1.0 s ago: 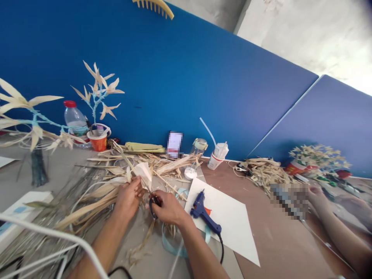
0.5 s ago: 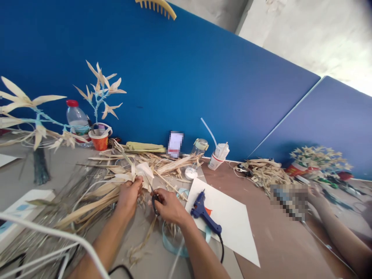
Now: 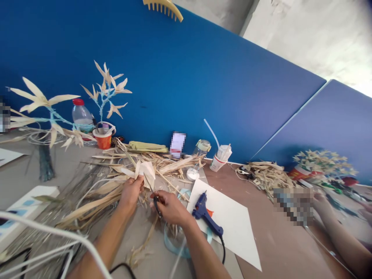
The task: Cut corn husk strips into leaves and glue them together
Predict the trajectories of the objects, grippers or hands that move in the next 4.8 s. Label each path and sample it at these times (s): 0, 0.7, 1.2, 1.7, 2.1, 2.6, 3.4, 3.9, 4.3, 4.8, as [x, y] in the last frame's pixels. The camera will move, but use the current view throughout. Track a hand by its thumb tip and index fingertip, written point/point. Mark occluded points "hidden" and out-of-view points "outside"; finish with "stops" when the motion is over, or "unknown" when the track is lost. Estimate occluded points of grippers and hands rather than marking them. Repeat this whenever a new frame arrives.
black-handled scissors: [156, 201] [157, 199] [163, 195] [178, 179] [177, 180] [174, 181] [165, 192] [164, 194] stops
corn husk leaf sprig: [144, 175] [146, 176] [149, 178] [157, 182] [156, 181] [151, 178] [140, 174] [137, 172] stops
right hand: [154, 204]/[149, 203] [153, 201]/[149, 198] [157, 194]/[156, 191] [168, 183]/[172, 175] [168, 183]/[173, 176] [168, 184]/[171, 176] [166, 200]/[165, 199] [165, 204]/[163, 202] [164, 205]/[160, 201] [166, 204]/[160, 201]

